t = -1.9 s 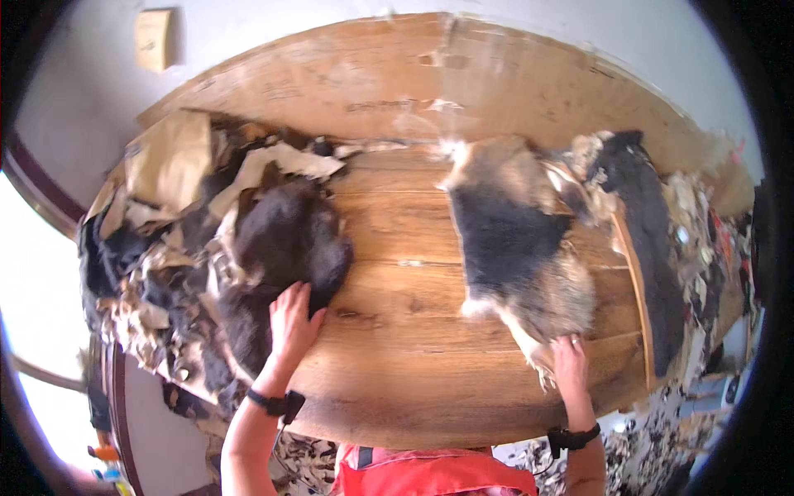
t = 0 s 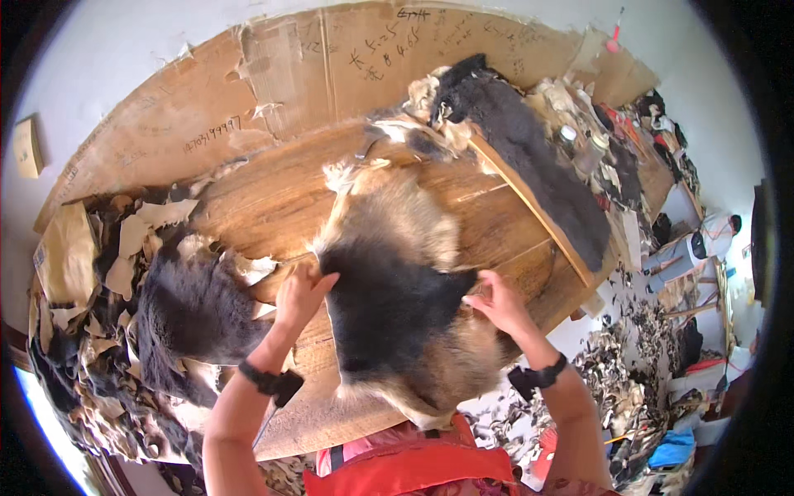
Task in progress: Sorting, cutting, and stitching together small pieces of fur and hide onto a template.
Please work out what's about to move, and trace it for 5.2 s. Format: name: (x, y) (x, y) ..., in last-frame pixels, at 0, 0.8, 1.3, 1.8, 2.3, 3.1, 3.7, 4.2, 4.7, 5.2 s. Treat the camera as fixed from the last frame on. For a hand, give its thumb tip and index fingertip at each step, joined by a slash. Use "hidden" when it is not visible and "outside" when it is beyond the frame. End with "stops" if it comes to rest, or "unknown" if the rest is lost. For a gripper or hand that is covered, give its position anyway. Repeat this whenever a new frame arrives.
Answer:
black and tan fur pelt: (395, 298) (397, 301) (404, 223) (369, 276) (378, 271) (378, 281) (373, 280) (381, 283) (362, 308) (365, 294)
wooden straightedge: (531, 205) (531, 205) (531, 205) (531, 205) (531, 205) hidden hidden (516, 183) (519, 224) (402, 327)
metal fur knife: (365, 146) (365, 146) (365, 146) (365, 146) (365, 146) (358, 157) (374, 134) (551, 213) (537, 230) (426, 324)
left hand: (330, 282)/(310, 278) (350, 317)/(358, 293) (303, 202)/(320, 175) (321, 346)/(324, 330) (364, 258)/(359, 253) (402, 327)/(366, 296) (450, 319)/(432, 279) (389, 228)/(380, 225) (365, 463)/(359, 461) (380, 363)/(349, 346)
right hand: (468, 303)/(480, 290) (459, 299)/(452, 275) (476, 183)/(475, 167) (464, 315)/(456, 312) (417, 300)/(419, 294) (368, 148)/(362, 148) (391, 146)/(391, 137) (542, 225)/(552, 216) (531, 245)/(530, 221) (440, 326)/(406, 304)

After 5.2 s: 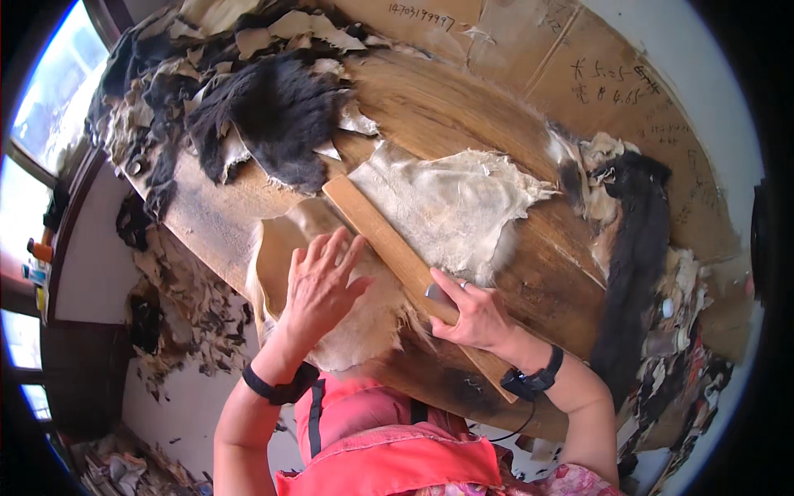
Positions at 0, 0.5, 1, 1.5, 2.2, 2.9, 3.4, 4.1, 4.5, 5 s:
black and tan fur pelt: (416, 236) (412, 238) (409, 236) (405, 238) (398, 219) (446, 202) (446, 202) (517, 174) (587, 91) (587, 91)
black and tan fur offcut: hidden hidden hidden hidden hidden (230, 267) (211, 169) (209, 174) stops
wooden straightedge: (416, 279) (413, 278) (416, 279) (410, 272) (402, 257) (392, 236) (385, 222) (498, 308) (574, 215) (569, 207)
metal fur knife: (438, 295) (437, 291) (494, 254) (443, 278) (410, 229) (317, 147) (394, 187) (508, 330) (584, 254) (583, 246)
left hand: (366, 286)/(362, 243) (358, 279)/(349, 234) (398, 328)/(402, 309) (414, 345)/(418, 327) (398, 321)/(398, 318) (160, 162)/(185, 163) (278, 145)/(285, 131) (501, 146)/(490, 144) (419, 162)/(422, 115) (291, 104)/(285, 111)
right hand: (441, 318)/(440, 269) (442, 320)/(436, 268) (500, 240)/(482, 268) (426, 292)/(415, 290) (395, 262)/(386, 265) (309, 183)/(316, 196) (378, 239)/(393, 232) (471, 369)/(483, 338) (562, 273)/(580, 262) (568, 267)/(585, 252)

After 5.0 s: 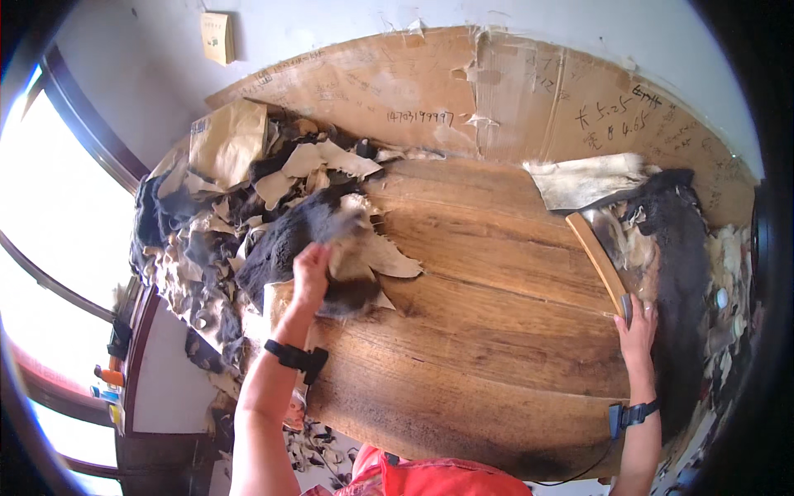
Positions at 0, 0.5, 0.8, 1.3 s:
black and tan fur offcut: (270, 325) (270, 325) (270, 325) (324, 352)
dark brown fur pelt: (316, 254) (331, 144) (372, 114) (494, 343)
wooden straightedge: (608, 275) (638, 361) stops
metal fur knife: (627, 308) (633, 345) stops
left hand: (333, 253)/(329, 260) (210, 91)/(231, 87) (188, 120)/(205, 119) (308, 374)/(296, 353)
right hand: (620, 320)/(633, 299) (487, 308)/(469, 304) (528, 236)/(501, 217) (577, 359)/(596, 341)

